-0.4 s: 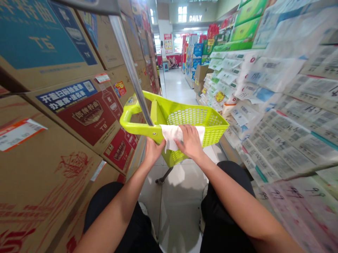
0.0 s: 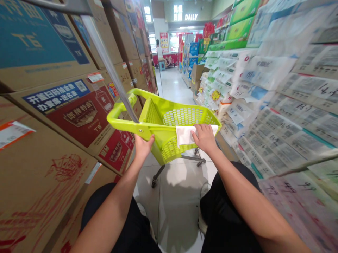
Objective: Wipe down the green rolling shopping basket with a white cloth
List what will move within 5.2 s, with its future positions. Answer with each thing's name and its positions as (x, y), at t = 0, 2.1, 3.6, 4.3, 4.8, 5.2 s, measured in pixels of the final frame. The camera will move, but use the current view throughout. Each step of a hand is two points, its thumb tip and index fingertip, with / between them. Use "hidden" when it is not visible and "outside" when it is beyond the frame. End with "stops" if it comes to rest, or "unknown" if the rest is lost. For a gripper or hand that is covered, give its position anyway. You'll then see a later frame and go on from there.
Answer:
white cloth: (194, 135) (208, 134) (211, 134) (190, 137) (204, 135) (209, 135)
left hand: (153, 135)/(142, 128) (157, 135)/(150, 130) (159, 138)/(154, 131) (159, 139)/(154, 132) (164, 139)/(160, 134) (158, 139)/(153, 134)
right hand: (193, 132)/(195, 127) (191, 127)/(196, 128) (197, 126)/(200, 130) (172, 139)/(174, 128) (188, 131)/(190, 127) (196, 126)/(198, 130)

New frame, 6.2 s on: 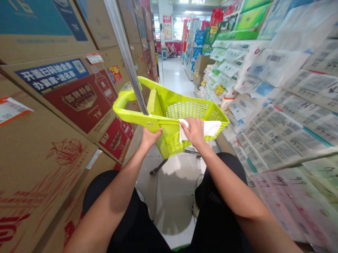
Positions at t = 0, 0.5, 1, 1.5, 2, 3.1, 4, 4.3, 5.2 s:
white cloth: (200, 130) (209, 129) (202, 131) (208, 131) (204, 132) (192, 129) (179, 128) (190, 128) (186, 129)
left hand: (162, 128)/(156, 124) (159, 128)/(152, 122) (162, 129)/(154, 122) (163, 129)/(159, 124) (162, 129)/(157, 124) (166, 128)/(161, 123) (171, 130)/(165, 122) (160, 126)/(154, 120) (167, 128)/(161, 122)
right hand: (181, 123)/(183, 122) (190, 124)/(197, 124) (182, 125)/(187, 126) (187, 124)/(196, 126) (192, 125)/(188, 121) (185, 123)/(188, 122) (175, 126)/(176, 119) (187, 124)/(188, 122) (170, 127)/(169, 116)

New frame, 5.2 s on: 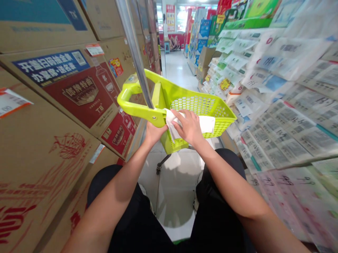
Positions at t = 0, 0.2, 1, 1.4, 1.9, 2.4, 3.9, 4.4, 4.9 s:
white cloth: (189, 124) (198, 124) (193, 125) (216, 128) (208, 128) (191, 127) (198, 128) (205, 128) (207, 127)
left hand: (170, 124)/(164, 117) (167, 124)/(162, 119) (169, 125)/(163, 118) (162, 123)/(155, 116) (162, 124)/(156, 117) (163, 124)/(157, 117) (167, 125)/(161, 120) (170, 126)/(165, 121) (164, 125)/(158, 119)
right hand: (172, 123)/(172, 111) (184, 122)/(183, 113) (172, 126)/(173, 112) (196, 124)/(198, 119) (183, 119)/(187, 120) (187, 117)/(190, 108) (192, 120)/(196, 122) (197, 118)/(193, 118) (196, 118)/(199, 120)

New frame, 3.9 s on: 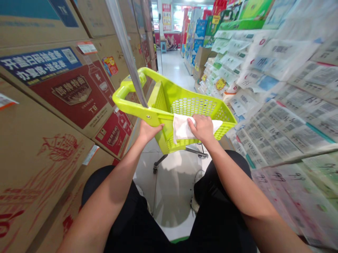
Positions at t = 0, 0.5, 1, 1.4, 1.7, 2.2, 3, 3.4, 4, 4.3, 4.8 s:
green rolling shopping basket: (174, 110) (174, 111) (170, 111) (171, 110) (170, 110) (168, 111) (168, 109) (167, 108) (163, 107) stops
white cloth: (194, 127) (201, 127) (203, 126) (192, 125) (203, 126) (196, 127) (199, 124) (189, 124) (173, 122) (194, 121) (174, 123)
left hand: (163, 124)/(157, 120) (166, 125)/(161, 121) (160, 124)/(154, 118) (164, 124)/(159, 120) (159, 123)/(153, 116) (157, 123)/(152, 118) (158, 120)/(153, 115) (157, 120)/(150, 115) (158, 122)/(154, 117) (154, 120)/(147, 115) (158, 122)/(152, 117)
right hand: (188, 119)/(192, 121) (193, 118)/(189, 118) (192, 118)/(195, 120) (180, 124)/(180, 113) (191, 118)/(191, 117) (179, 124)/(183, 116) (180, 120)/(187, 113) (177, 119)/(180, 111) (164, 125)/(163, 109) (185, 119)/(187, 109) (164, 124)/(163, 110)

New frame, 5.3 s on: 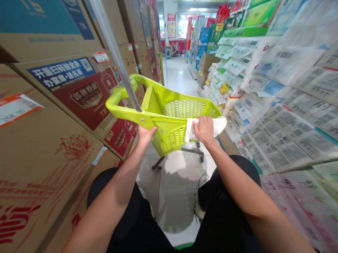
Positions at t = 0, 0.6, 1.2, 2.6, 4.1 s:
green rolling shopping basket: (168, 115) (171, 113) (175, 113) stops
white cloth: (205, 128) (188, 126) (190, 126) (205, 126) (200, 129)
left hand: (158, 125)/(150, 119) (164, 125)/(157, 120) (169, 126)/(165, 122) (166, 126)/(161, 121) (164, 127)/(158, 121)
right hand: (194, 122)/(197, 121) (178, 123)/(181, 117) (173, 122)/(181, 118) (191, 123)/(196, 119) (185, 124)/(191, 122)

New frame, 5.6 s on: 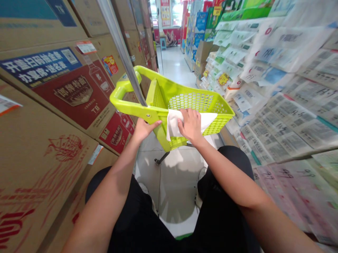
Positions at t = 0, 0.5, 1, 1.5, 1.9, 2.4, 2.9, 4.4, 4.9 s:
green rolling shopping basket: (172, 108) (171, 109) (172, 108) (171, 109) (171, 108) (172, 108) (173, 109) (176, 111) (189, 111)
white cloth: (188, 122) (201, 121) (207, 120) (195, 121) (206, 119) (190, 121) (210, 117) (203, 119) (264, 112)
left hand: (162, 122)/(157, 115) (165, 123)/(159, 117) (164, 122)/(158, 116) (165, 122)/(158, 116) (166, 121)/(161, 117) (169, 121)/(165, 116) (172, 123)/(166, 117) (178, 137)/(179, 126) (149, 117)/(144, 102)
right hand: (178, 120)/(180, 111) (193, 114)/(192, 113) (200, 112)/(199, 114) (183, 119)/(183, 112) (199, 110)/(198, 113) (179, 120)/(180, 110) (202, 109)/(202, 110) (208, 102)/(205, 109) (272, 90)/(250, 90)

